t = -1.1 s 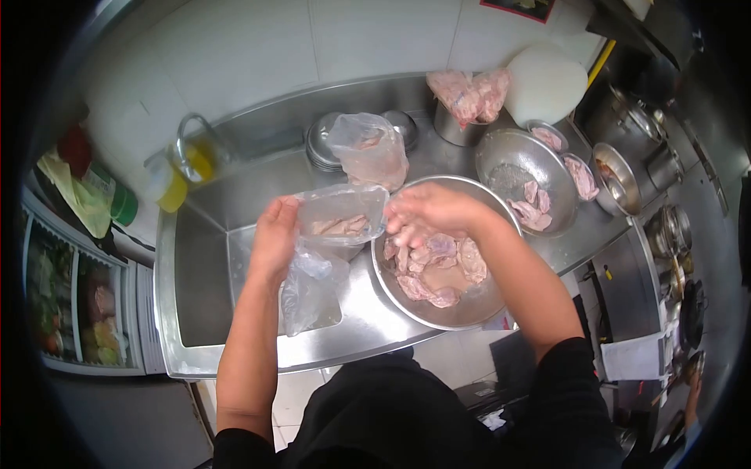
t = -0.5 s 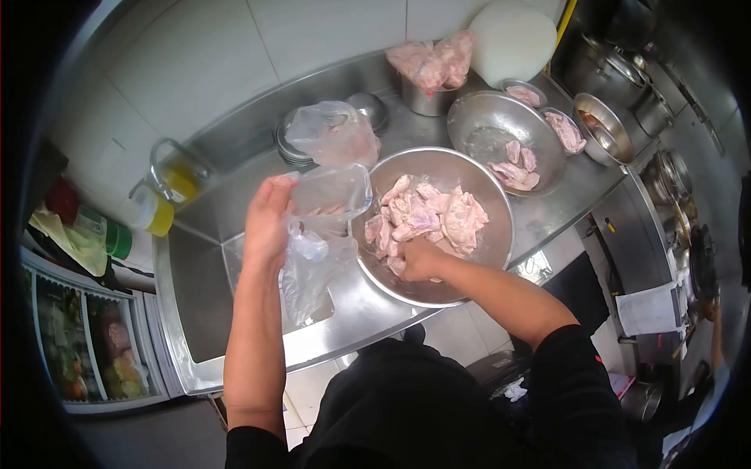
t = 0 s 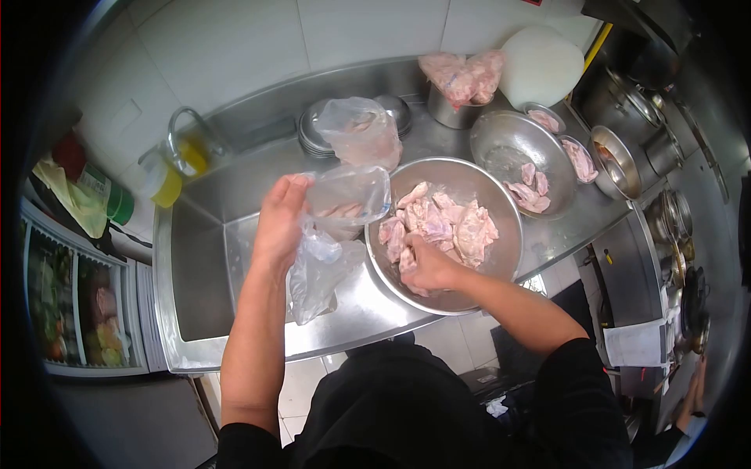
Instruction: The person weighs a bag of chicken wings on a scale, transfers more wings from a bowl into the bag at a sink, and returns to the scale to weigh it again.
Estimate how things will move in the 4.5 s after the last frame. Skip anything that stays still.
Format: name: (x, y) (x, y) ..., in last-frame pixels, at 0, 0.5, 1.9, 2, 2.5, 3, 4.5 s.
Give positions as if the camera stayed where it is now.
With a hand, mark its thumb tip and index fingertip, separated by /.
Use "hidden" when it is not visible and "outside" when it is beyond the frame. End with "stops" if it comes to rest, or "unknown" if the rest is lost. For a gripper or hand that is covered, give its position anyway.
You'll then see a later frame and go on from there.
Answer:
handful of raw chicken wings: hidden hidden (428, 272) (428, 272) (421, 269) (412, 263) (422, 280)
left hand: (303, 178)/(313, 184) (307, 179)/(318, 187) (303, 196)/(315, 204) (301, 200)/(312, 207) (301, 199)/(314, 207) (298, 198)/(311, 206) (307, 198)/(317, 206)
right hand: (406, 278)/(408, 238) (403, 270)/(397, 238) (425, 283)/(427, 256) (439, 296)/(446, 264) (411, 288)/(418, 262) (398, 277)/(402, 241) (404, 259)/(393, 259)

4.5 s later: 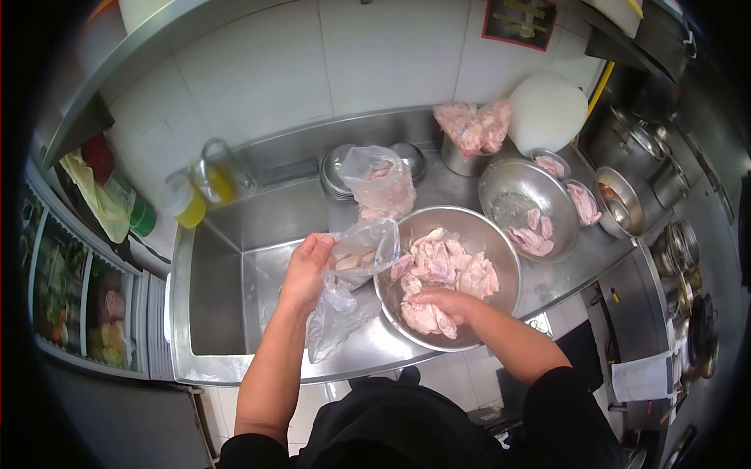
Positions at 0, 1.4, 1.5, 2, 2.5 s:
clear plastic bag of chicken wings: (356, 258) (340, 248) (342, 248) (327, 270) (324, 269)
left hand: (330, 237)/(338, 244) (312, 211)/(322, 219) (308, 208)/(317, 218) (298, 233)/(304, 243) (295, 234)/(300, 244)
right hand: (413, 297)/(403, 297) (386, 203)/(376, 216) (414, 202)/(400, 213) (386, 251)/(396, 246) (379, 248)/(391, 242)

